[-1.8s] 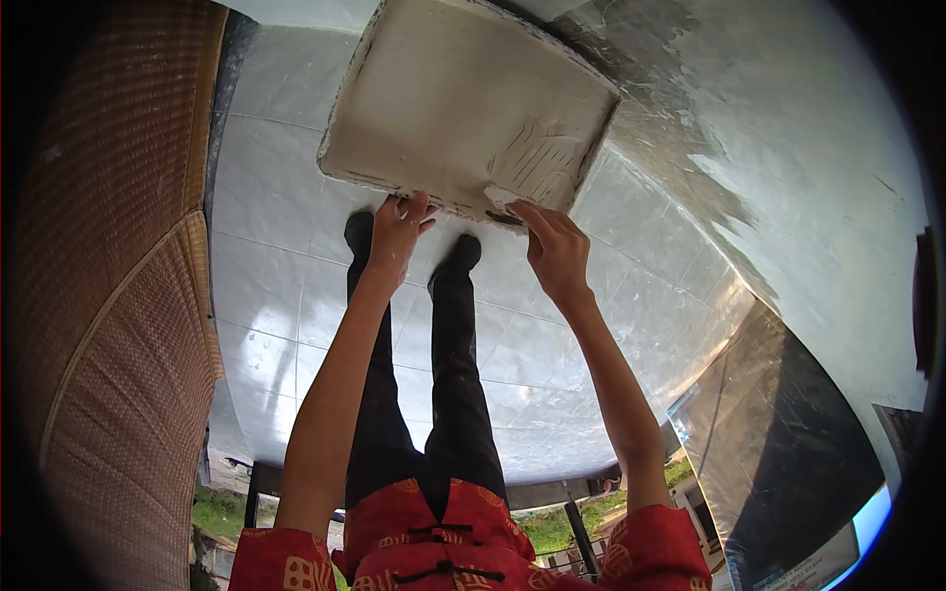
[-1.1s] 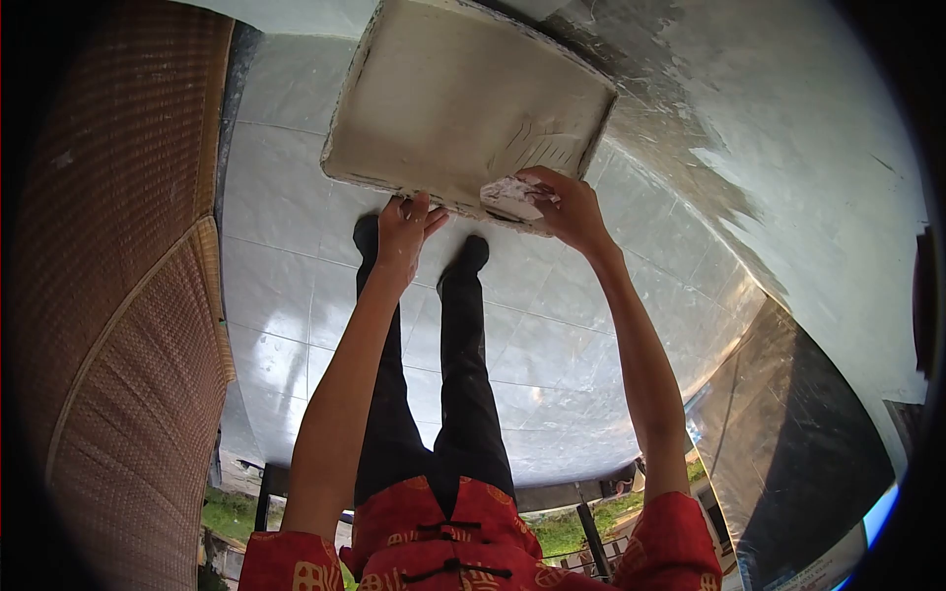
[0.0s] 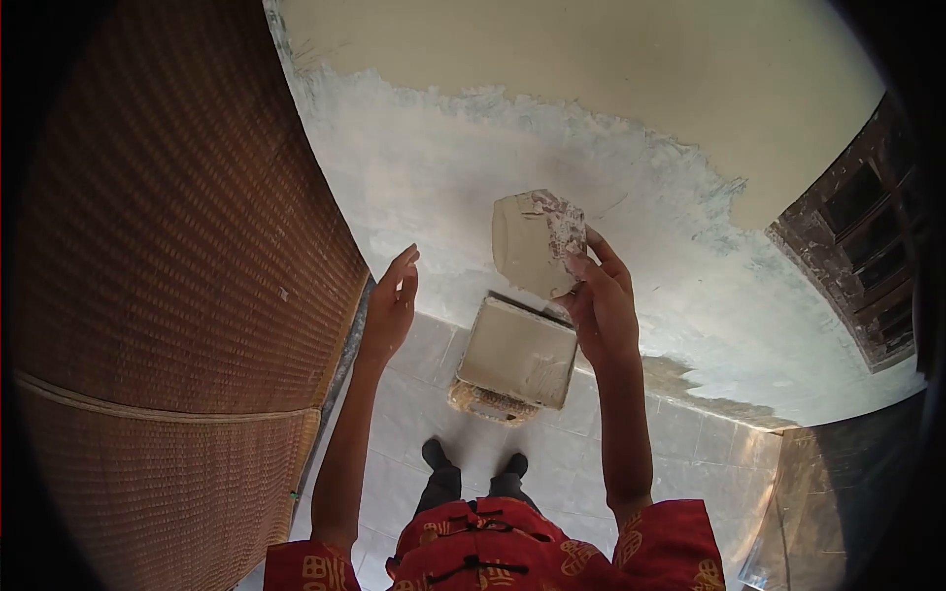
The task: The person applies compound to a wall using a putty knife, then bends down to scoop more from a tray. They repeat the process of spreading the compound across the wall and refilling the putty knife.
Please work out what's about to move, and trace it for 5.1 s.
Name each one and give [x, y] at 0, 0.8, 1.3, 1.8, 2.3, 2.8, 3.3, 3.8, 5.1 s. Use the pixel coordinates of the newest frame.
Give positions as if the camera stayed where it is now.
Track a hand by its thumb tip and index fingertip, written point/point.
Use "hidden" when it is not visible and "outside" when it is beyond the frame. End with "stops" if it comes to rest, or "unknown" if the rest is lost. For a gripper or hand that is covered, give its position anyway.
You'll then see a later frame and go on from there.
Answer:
flat compound-covered putty knife: [538, 242] outside outside outside outside outside outside hidden hidden
left hand: [414, 269]/[413, 246] [167, 7]/outside [173, 2]/outside outside outside outside outside outside unknown
right hand: [572, 251]/[567, 224] outside outside outside outside outside unknown

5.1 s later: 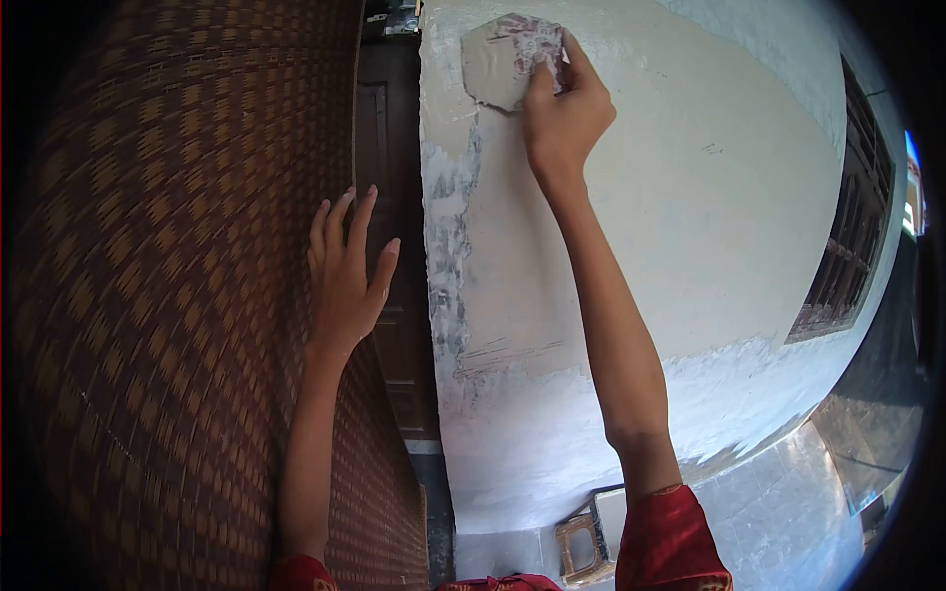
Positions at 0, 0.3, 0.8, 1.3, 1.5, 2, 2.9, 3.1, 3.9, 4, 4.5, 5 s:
flat compound-covered putty knife: [511, 62] [472, 86] [556, 111] [611, 127] [459, 145] [474, 102] [531, 89] [649, 106] [476, 104] [556, 95] [505, 103] [467, 115]
right hand: [542, 63]/[566, 34] [505, 92]/[518, 51] [585, 124]/[609, 95] [635, 145]/[655, 124] [493, 158]/[505, 110] [521, 104]/[540, 66] [564, 96]/[581, 64] [676, 120]/[690, 108] [512, 108]/[525, 71] [586, 103]/[603, 77] [537, 110]/[557, 78] [493, 127]/[522, 90]

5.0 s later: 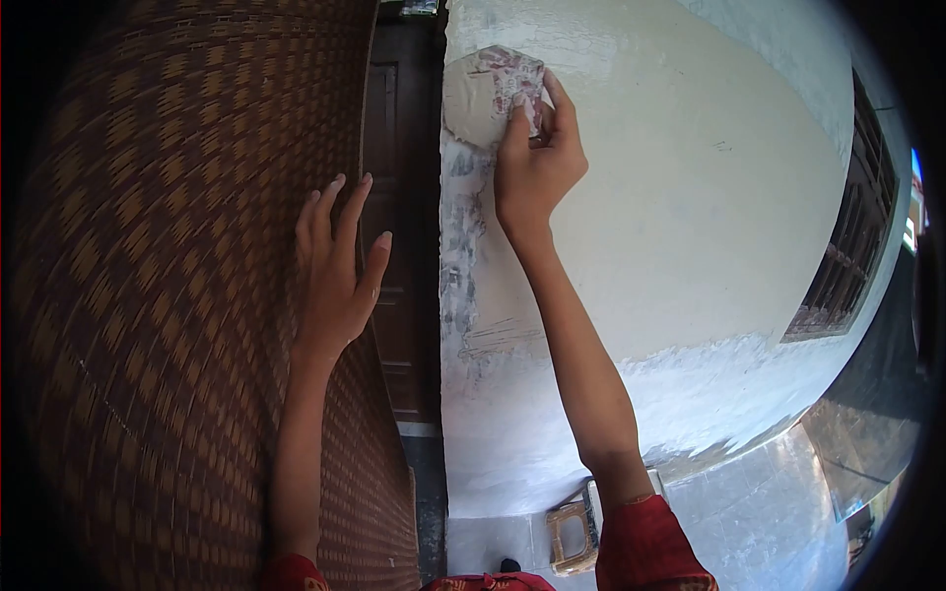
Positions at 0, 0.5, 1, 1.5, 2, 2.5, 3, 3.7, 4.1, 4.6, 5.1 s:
flat compound-covered putty knife: [492, 96] [562, 105] [584, 109] [667, 96] [703, 117] [655, 118] [691, 133] [709, 119] [570, 112] [590, 106] [613, 103]
right hand: [517, 110]/[547, 76] [591, 120]/[614, 95] [613, 124]/[635, 101] [692, 115]/[708, 105] [717, 136]/[727, 129] [682, 139]/[697, 125] [711, 154]/[723, 147] [726, 139]/[738, 132] [600, 125]/[618, 103] [618, 120]/[635, 98] [642, 120]/[662, 105]

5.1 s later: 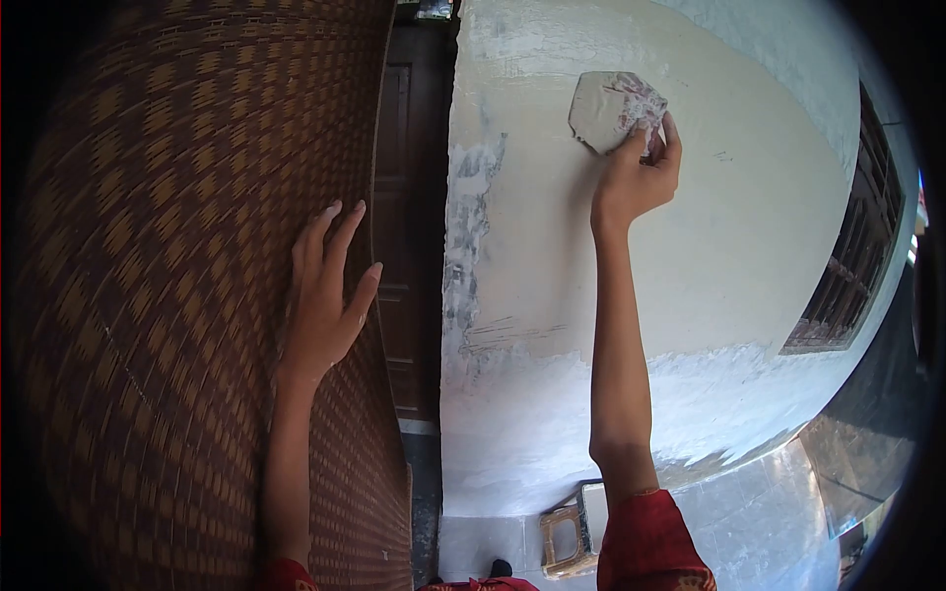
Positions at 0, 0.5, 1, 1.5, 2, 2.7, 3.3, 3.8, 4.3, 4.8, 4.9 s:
flat compound-covered putty knife: [615, 111] [625, 123] [616, 104] [518, 107] [539, 104] [482, 126] [736, 203] [707, 466] outside [710, 578] [712, 566]
left hand: [373, 269]/[358, 209] [379, 267]/[364, 209] [404, 247]/[385, 190] [433, 230]/[417, 174] [431, 229]/[412, 174] [423, 241]/[410, 186] [425, 260]/[411, 201] [590, 433]/[600, 386] [660, 577]/[669, 551] [668, 559]/[662, 542] [668, 555]/[659, 542]
right hand: [642, 128]/[663, 114] [651, 139]/[668, 122] [643, 120]/[661, 102] [544, 117]/[566, 87] [569, 115]/[591, 91] [510, 140]/[527, 106] [754, 227]/[769, 221] [725, 477]/[739, 462] outside [723, 579]/[722, 577] [725, 567]/[723, 566]

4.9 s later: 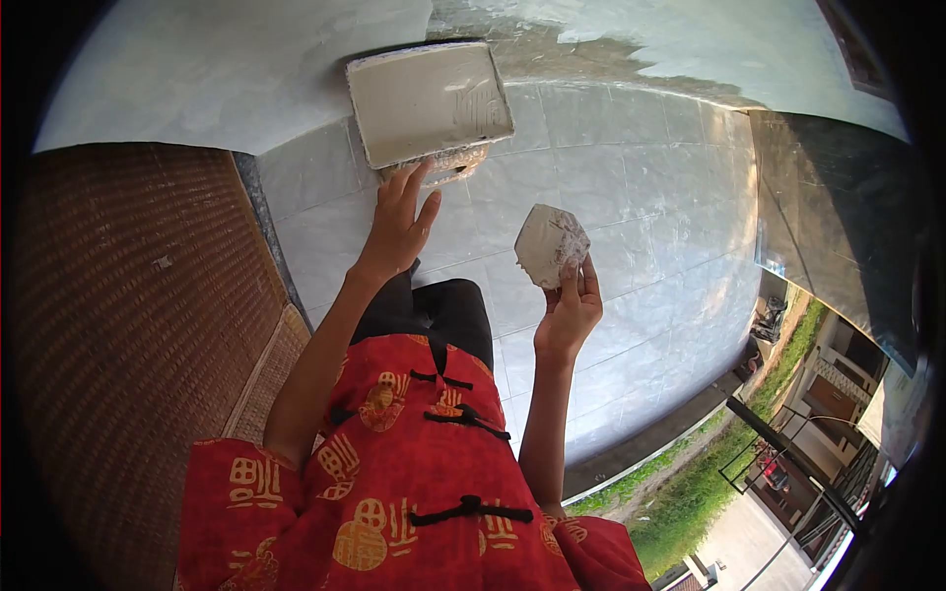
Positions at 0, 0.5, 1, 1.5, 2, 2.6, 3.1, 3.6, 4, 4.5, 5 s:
flat compound-covered putty knife: [551, 245] [531, 130] [482, 79] [467, 83] [480, 116] [483, 131] [493, 133] [476, 41] hidden hidden hidden
left hand: [439, 198]/[428, 162] [442, 178]/[435, 188] [431, 151]/[432, 160] [432, 150]/[437, 157] [435, 151]/[440, 158] [438, 154]/[443, 157] [439, 155]/[440, 163] [349, 185]/[325, 172] unknown
right hand: [573, 263]/[578, 252] [547, 133]/[553, 123] [502, 73]/[490, 67] [498, 80]/[479, 74] [498, 115]/[481, 108] [494, 124]/[479, 120] [504, 122]/[491, 112] [522, 29]/[482, 10] unknown

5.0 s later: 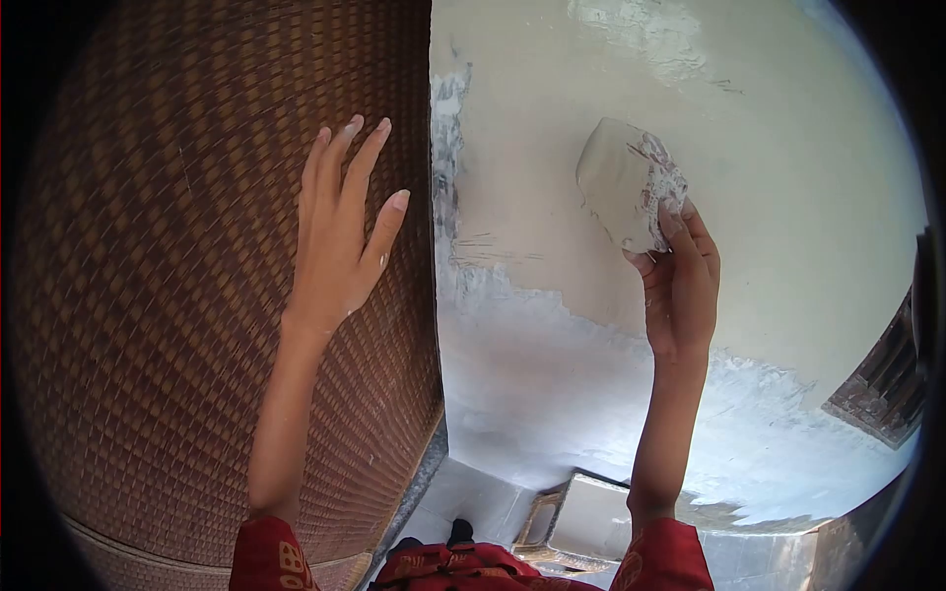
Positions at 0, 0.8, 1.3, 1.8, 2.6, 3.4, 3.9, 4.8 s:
flat compound-covered putty knife: [628, 185] [454, 69] [445, 104] [452, 134] [460, 76] [456, 76] [487, 69] [445, 107]
left hand: [402, 193]/[383, 126] [358, 140]/[351, 103] [347, 150]/[346, 118] [370, 151]/[369, 119] [398, 143]/[394, 109] [393, 153]/[390, 118] stops
right hand: [667, 208]/[655, 188] [476, 95]/[471, 67] [439, 140]/[424, 115] [448, 172]/[432, 147] [482, 84]/[490, 45] [475, 82]/[489, 51] [503, 78]/[520, 46] [471, 117]/[477, 84]

